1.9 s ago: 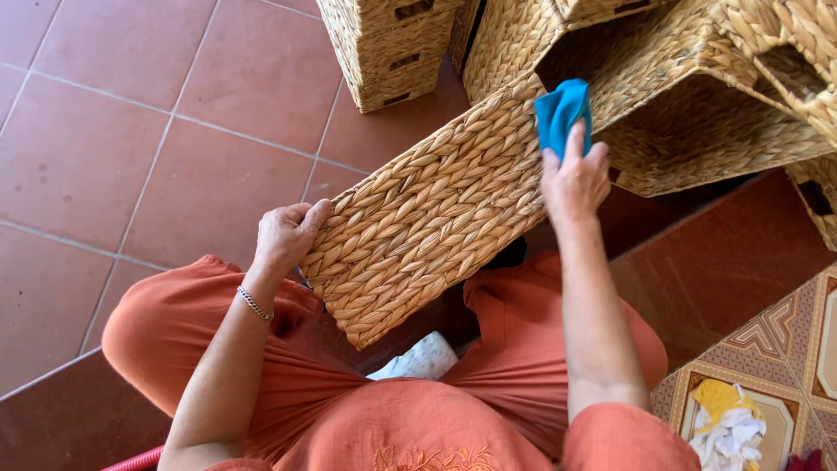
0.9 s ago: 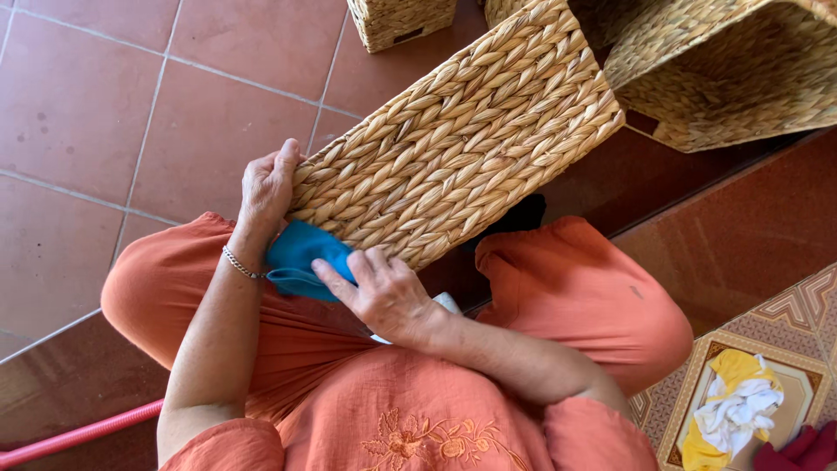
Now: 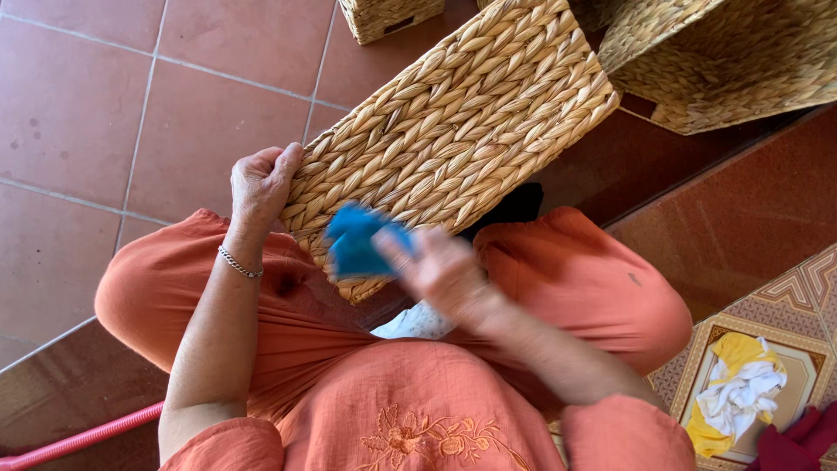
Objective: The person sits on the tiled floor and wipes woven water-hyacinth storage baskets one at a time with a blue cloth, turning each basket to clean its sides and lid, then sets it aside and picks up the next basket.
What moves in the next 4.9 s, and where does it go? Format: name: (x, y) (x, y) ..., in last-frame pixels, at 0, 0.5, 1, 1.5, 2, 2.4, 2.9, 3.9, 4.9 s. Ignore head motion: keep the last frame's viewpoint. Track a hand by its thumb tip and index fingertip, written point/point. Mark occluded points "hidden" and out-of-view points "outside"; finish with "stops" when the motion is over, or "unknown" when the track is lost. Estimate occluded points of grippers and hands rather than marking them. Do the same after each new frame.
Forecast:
blue cloth: (365, 243) (371, 183) (596, 15) (414, 181) (408, 197) (602, 74) (697, 80) (476, 146) (687, 35)
small woven hyacinth basket: (447, 137) (442, 142) (439, 146) (437, 142) (426, 144) (419, 129) (450, 167) (494, 149) (462, 133)
left hand: (296, 148)/(298, 167) (279, 135)/(295, 157) (304, 146)/(312, 161) (295, 148)/(299, 158) (356, 85)/(350, 92) outside/(422, 24) (478, 48)/(456, 75) (424, 158)/(426, 142) (325, 94)/(345, 94)
right hand: (414, 255)/(387, 229) (397, 209)/(392, 174) (570, 52)/(619, 3) (451, 205)/(441, 168) (448, 227)/(432, 186) (585, 101)/(623, 61) (687, 101)/(716, 68) (490, 203)/(521, 144) (646, 90)/(723, 24)

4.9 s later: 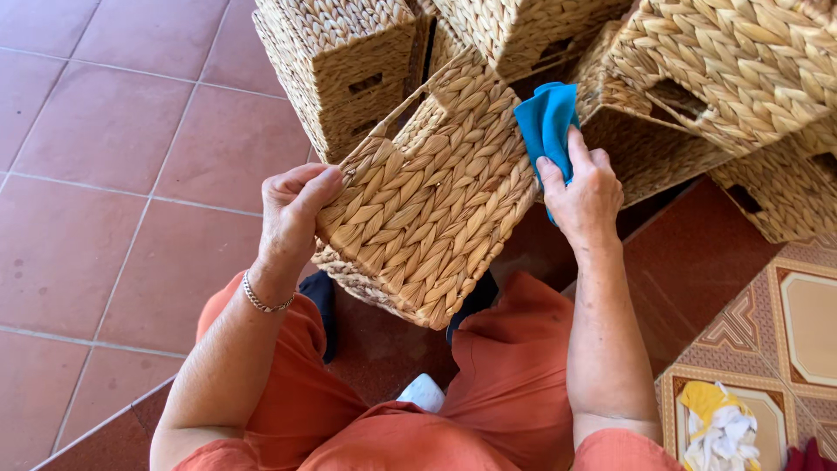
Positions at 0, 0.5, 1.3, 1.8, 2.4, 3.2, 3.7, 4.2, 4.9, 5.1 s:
blue cloth: (548, 128) (489, 154) (522, 100) (520, 120) (463, 113) (523, 111) (616, 161) (520, 180) (469, 219) (478, 226)
small woven hyacinth basket: (425, 194) (447, 211) (436, 201) (432, 193) (453, 198) (431, 179) (463, 185) (392, 183) (337, 174) (338, 178)
left hand: (332, 176)/(344, 176) (359, 189)/(365, 185) (355, 168)/(360, 182) (356, 163)/(370, 182) (368, 171)/(379, 170) (344, 148)/(358, 166) (346, 155)/(365, 167) (263, 253)/(285, 246) (214, 222)/(224, 217) (195, 199)/(220, 206)
right hand: (535, 160)/(565, 121) (493, 200)/(517, 156) (510, 138)/(537, 102) (525, 160)/(550, 123) (470, 160)/(495, 115) (526, 148)/(549, 112) (612, 167)/(616, 154) (521, 189)/(531, 170) (458, 221)/(471, 210) (474, 218)/(469, 218)

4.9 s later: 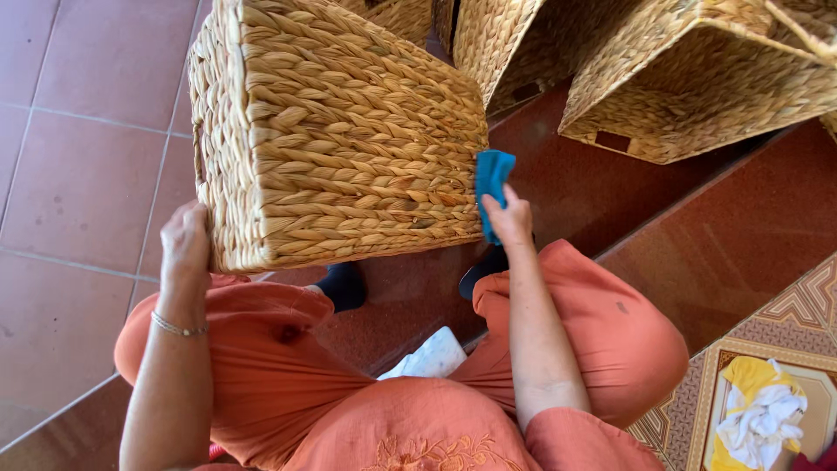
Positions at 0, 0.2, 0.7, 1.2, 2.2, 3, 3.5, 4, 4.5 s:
blue cloth: (493, 187) (504, 194) (542, 171) (401, 184) (455, 89) (539, 191) (384, 257) (359, 208) (516, 120)
small woven hyacinth basket: (333, 137) (336, 141) (388, 177) (391, 198) (390, 201) (383, 215) (393, 205) (404, 198) (394, 199)
left hand: (198, 200)/(212, 191) (176, 173)/(207, 177) (275, 233)/(299, 227) (264, 252)/(274, 243) (306, 241)/(277, 212) (309, 257)/(283, 231) (295, 247)/(289, 229) (283, 240)/(293, 223) (288, 236)/(289, 217)
right hand: (479, 190)/(496, 174) (498, 186)/(493, 183) (529, 181)/(548, 169) (413, 219)/(419, 180) (453, 112)/(466, 93) (525, 209)/(551, 186) (409, 299)/(409, 255) (373, 256)/(379, 210) (506, 138)/(529, 119)

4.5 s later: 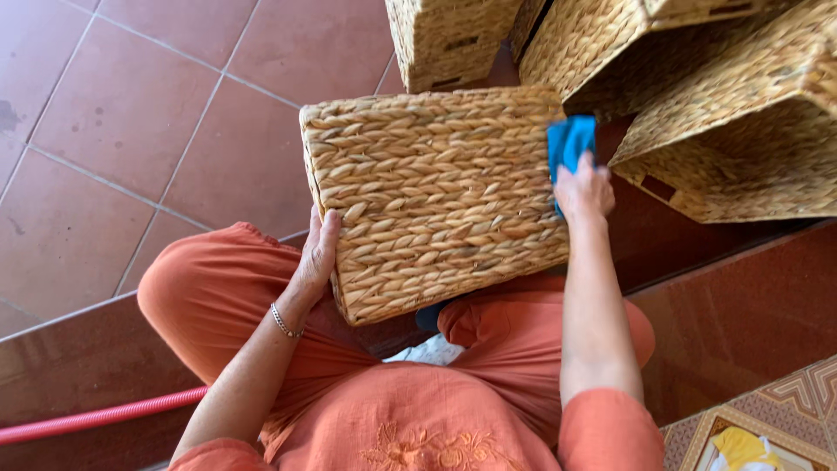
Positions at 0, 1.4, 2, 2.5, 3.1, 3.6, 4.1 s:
blue cloth: (570, 150) (470, 231) (477, 310) (536, 302) outside (387, 53) outside
small woven hyacinth basket: (438, 199) (440, 206) (449, 206) (372, 236) (217, 56) (292, 30) outside
left hand: (331, 210)/(332, 191) (334, 128)/(310, 101) (347, 119)/(326, 106) (285, 124)/(243, 107) outside (251, 101)/(243, 112) (269, 22)/(250, 25)
right hand: (557, 165)/(583, 153) (474, 266)/(494, 226) (473, 302)/(463, 290) (518, 307)/(505, 293) (370, 23)/(357, 14) (378, 75)/(373, 64) outside

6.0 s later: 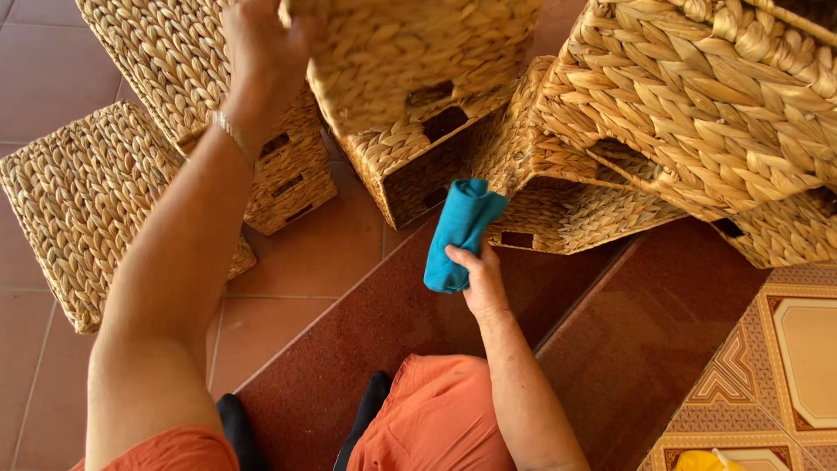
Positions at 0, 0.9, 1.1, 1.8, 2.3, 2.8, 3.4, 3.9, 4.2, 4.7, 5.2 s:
blue cloth: (462, 232) (497, 31) (426, 5) (363, 9) (431, 309) outside outside outside outside (324, 469) (383, 319)
large woven hyacinth basket: hidden (322, 65) (282, 69) (252, 71) (189, 248) outside outside (306, 443) (317, 428) (321, 397) (302, 389)
right hand: (451, 248)/(454, 226) (470, 54)/(494, 11) (413, 34)/outside (374, 44)/(365, 2) (420, 380)/(410, 287) outside outside outside outside outside/(341, 444) (378, 355)/(398, 312)

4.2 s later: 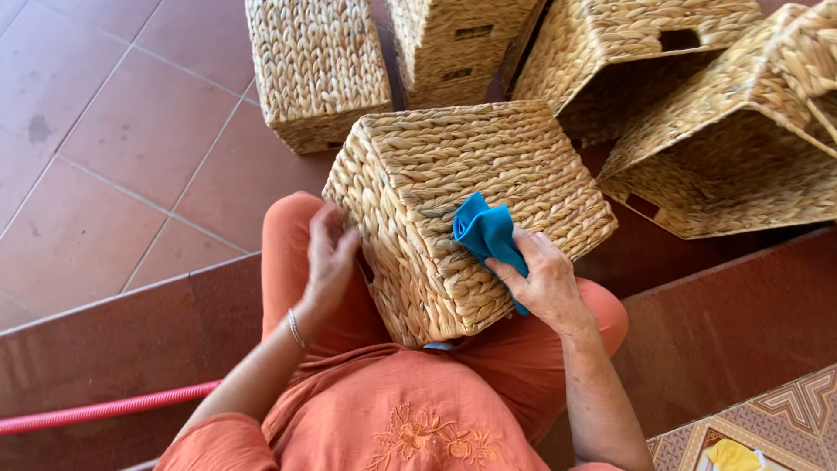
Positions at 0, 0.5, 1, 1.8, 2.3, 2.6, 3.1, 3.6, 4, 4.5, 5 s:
blue cloth: (489, 239) (472, 234) (531, 174) (536, 152) (344, 207) (527, 138) (358, 215) (558, 163) (366, 173) (575, 154) (606, 179)
large woven hyacinth basket: (464, 216) (463, 207) (448, 197) (444, 204) (449, 203) (444, 204) (448, 201) (438, 202) (449, 196) stops
left hand: (356, 227)/(338, 201) (346, 217)/(365, 215) (320, 183)/(347, 184) (321, 195)/(346, 192) (317, 188)/(344, 183) (319, 190)/(345, 190) (321, 188)/(348, 182) (321, 188)/(346, 188) (323, 184)/(349, 179) (312, 175)/(338, 182) (299, 177)/(314, 162)
right hand: (488, 261)/(506, 226) (480, 255)/(492, 222) (513, 201)/(544, 174) (530, 171)/(531, 151) (387, 215)/(366, 194) (523, 158)/(526, 134) (393, 239)/(382, 207) (538, 179)/(557, 159) (397, 184)/(377, 164) (561, 155)/(580, 134) (597, 173)/(612, 159)

